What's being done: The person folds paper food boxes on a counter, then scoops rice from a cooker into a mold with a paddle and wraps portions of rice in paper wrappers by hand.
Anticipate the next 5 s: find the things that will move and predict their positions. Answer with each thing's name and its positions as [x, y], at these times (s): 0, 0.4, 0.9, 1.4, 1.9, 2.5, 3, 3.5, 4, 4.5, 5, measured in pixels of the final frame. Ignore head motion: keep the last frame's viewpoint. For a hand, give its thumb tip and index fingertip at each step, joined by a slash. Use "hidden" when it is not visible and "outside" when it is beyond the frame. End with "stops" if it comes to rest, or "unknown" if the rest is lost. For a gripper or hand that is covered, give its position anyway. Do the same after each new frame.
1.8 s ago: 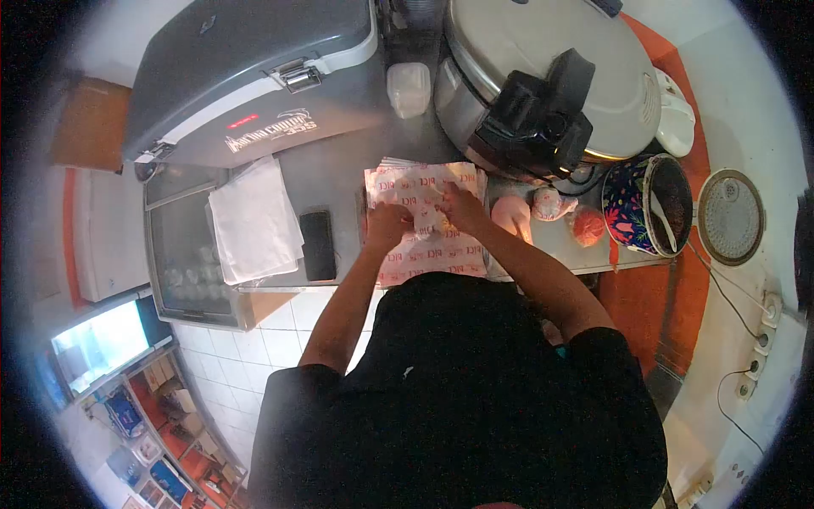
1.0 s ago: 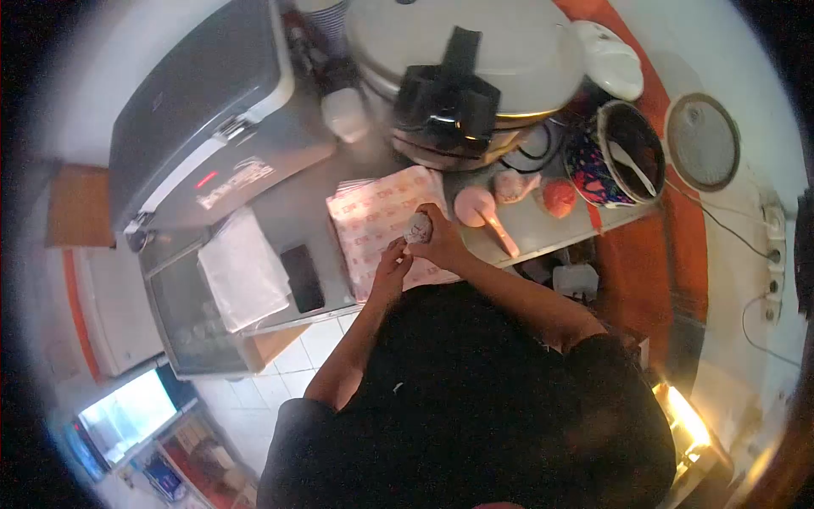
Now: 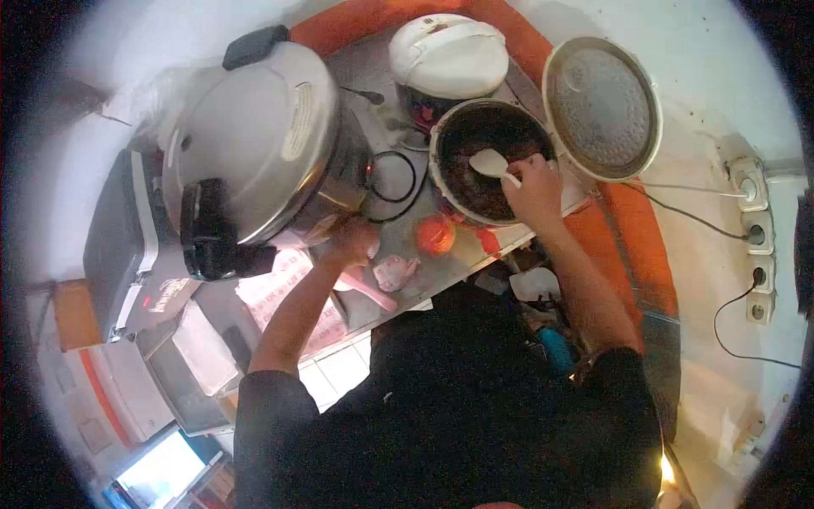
white rice paddle: [493, 165] [500, 144] [513, 168] [507, 173] [511, 173] [513, 166] [545, 153] [486, 157] [502, 171] [494, 192] [498, 146]
red plastic-lined rice mold: [435, 234] [435, 234] [435, 234] [435, 234] [435, 234] [436, 230] [448, 231] stops
paper-wrapped rice portion: [394, 271] [394, 271] [409, 263] [395, 255] [406, 255] [394, 259] stops
left hand: [364, 260]/[375, 233] [389, 255]/[379, 226] [414, 266]/[384, 250] [400, 261]/[390, 243] [421, 262]/[402, 238] [447, 240]/[429, 207] [459, 242]/[430, 188] [461, 246]/[430, 191] [463, 243]/[430, 189] [462, 246]/[433, 194] [461, 242]/[429, 189]
right hand: [503, 182]/[511, 177] [528, 160]/[529, 156] [531, 172]/[533, 170] [533, 180]/[535, 179] [537, 174]/[537, 171] [527, 179]/[530, 175] [545, 139]/[545, 138] [499, 174]/[509, 182] [517, 177]/[522, 174] [515, 196]/[520, 195] [519, 148]/[523, 144]

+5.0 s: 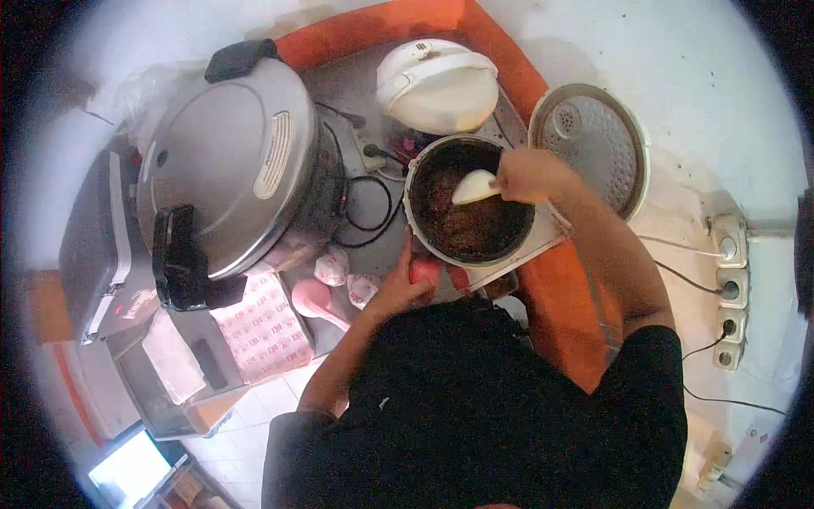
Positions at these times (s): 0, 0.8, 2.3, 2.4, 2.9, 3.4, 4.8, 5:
white rice paddle: [477, 188] [467, 196] [478, 206] [478, 201] [479, 192] [449, 181] [469, 192] [494, 191]
red plastic-lined rice mold: [422, 272] [423, 270] [423, 272] [425, 273] [425, 271] [423, 271] [385, 238] [451, 193]
left hand: [431, 284]/[403, 227] [428, 283]/[404, 229] [428, 284]/[404, 233] [431, 284]/[405, 230] [431, 282]/[404, 227] [430, 282]/[405, 230] [400, 246]/[379, 214] [459, 203]/[430, 175]
right hand: [498, 194]/[503, 189] [489, 199]/[494, 189] [488, 214]/[510, 218] [490, 206]/[512, 215] [488, 192]/[506, 198] [468, 187]/[472, 186] [487, 198]/[486, 204] [506, 199]/[502, 209]

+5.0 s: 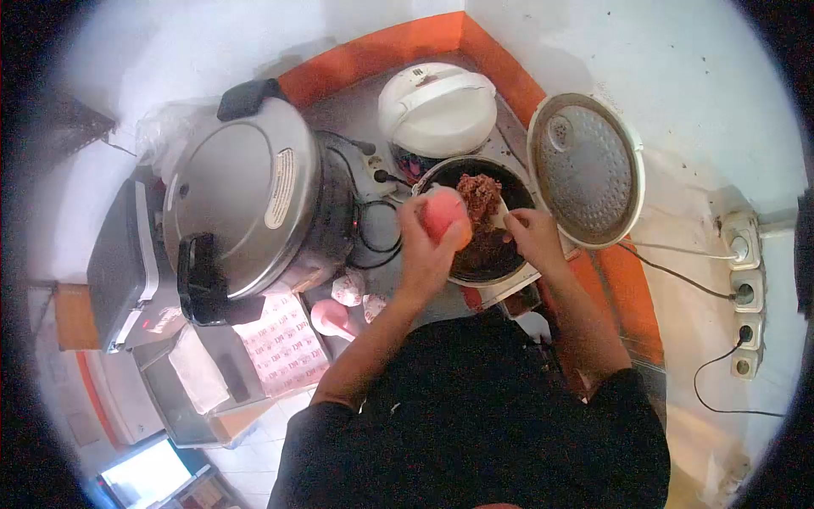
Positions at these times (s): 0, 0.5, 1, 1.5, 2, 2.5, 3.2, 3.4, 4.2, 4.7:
white rice paddle: [493, 210] [477, 232] [498, 221] [461, 203] [461, 205] [478, 224] [482, 234] [519, 218] [465, 221] [465, 221]
red plastic-lined rice mold: [445, 216] [467, 214] [449, 180] [389, 198] [398, 210] [465, 210] [467, 221] [456, 211] [281, 343] [272, 347]
left hand: [452, 225]/[424, 200] [460, 203]/[479, 201] [425, 169]/[449, 155] [357, 194]/[381, 170] [367, 200]/[386, 183] [456, 200]/[469, 192] [467, 216]/[469, 199] [426, 210]/[451, 191] [296, 354]/[264, 339] [291, 375]/[251, 353]
right hand: [505, 218]/[504, 227] [493, 275]/[486, 248] [523, 247]/[518, 241] [478, 214]/[481, 212] [486, 222]/[484, 223] [495, 273]/[490, 244] [498, 281]/[497, 258] [528, 264]/[522, 250] [363, 298]/[360, 285] [268, 361]/[260, 340]

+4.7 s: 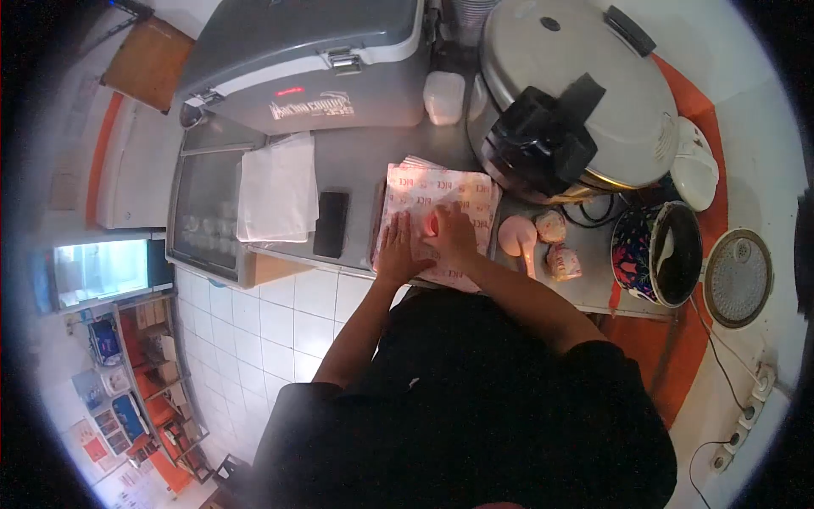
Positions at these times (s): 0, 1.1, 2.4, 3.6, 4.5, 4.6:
red plastic-lined rice mold: [434, 224] [600, 267] [595, 243] stops
left hand: [431, 265]/[406, 214] [433, 191]/[435, 176] [408, 265]/[405, 262] [420, 220]/[420, 213] [424, 230]/[424, 227] [426, 224]/[425, 220]
right hand: [427, 237]/[436, 209] [593, 265]/[605, 252] [444, 257]/[443, 227] [466, 221]/[464, 210] [465, 217]/[467, 208] [463, 207]/[466, 201]

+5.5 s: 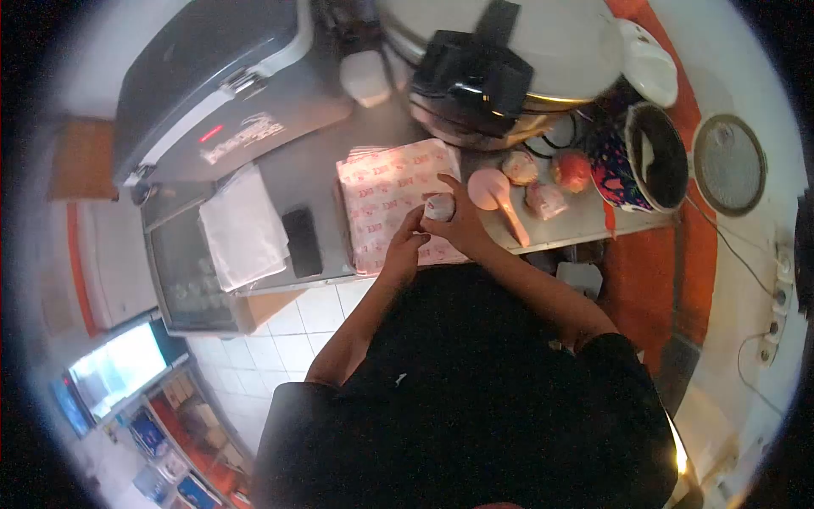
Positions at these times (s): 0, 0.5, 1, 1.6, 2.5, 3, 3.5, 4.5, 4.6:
white rice paddle: [645, 153] [645, 153] [645, 153] [645, 153] [645, 153] [645, 153] [647, 155] [626, 147] [624, 156]
red plastic-lined rice mold: [571, 169] [571, 169] [571, 169] [571, 169] [571, 170] [565, 165] [603, 198] [612, 192] [615, 193]
paper-wrapped rice portion: [546, 200] [547, 198] [548, 195] [560, 196] [524, 201] [536, 198] stops
printed paper rice wrapper: [439, 207] [571, 227] [567, 227] stops
left hand: [431, 240]/[433, 211] [544, 226]/[552, 191] [575, 201]/[554, 172] [575, 218]/[564, 190] [532, 200]/[526, 189] [542, 195]/[532, 181] [603, 170]/[620, 177] [622, 165]/[623, 164] [625, 166]/[627, 168]
right hand: [426, 222]/[440, 181] [562, 225]/[588, 214] [569, 203]/[577, 188] [575, 187]/[577, 184] [562, 173]/[554, 174] [574, 171]/[580, 150] [653, 165]/[660, 163] [656, 157]/[649, 153] [653, 164]/[649, 162]

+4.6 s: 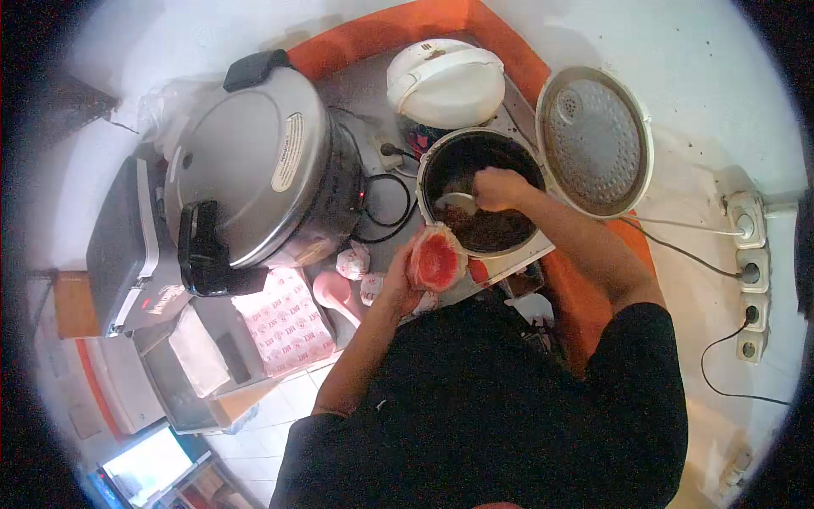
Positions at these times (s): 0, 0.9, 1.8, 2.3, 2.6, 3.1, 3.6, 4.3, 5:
white rice paddle: [458, 202] [501, 182] [504, 219] [466, 205] [458, 186] [483, 181] [500, 216] [454, 198] [487, 177]
red plastic-lined rice mold: [436, 258] [454, 187] [428, 179] [411, 215] [408, 211] [462, 173] [455, 164] [385, 195] [465, 177]
left hand: [409, 239]/[431, 231] [453, 187]/[440, 173] [397, 165]/[423, 154] [379, 199]/[406, 190] [379, 195]/[403, 186] [463, 168]/[457, 154] [426, 155]/[451, 144] [351, 190]/[376, 170] [459, 158]/[451, 155]
right hand: [484, 200]/[483, 197] [519, 202]/[514, 207] [529, 216]/[531, 214] [479, 214]/[486, 216] [477, 198]/[480, 201] [498, 228]/[495, 210] [526, 256]/[518, 237] [483, 195]/[486, 195] [509, 216]/[506, 204]

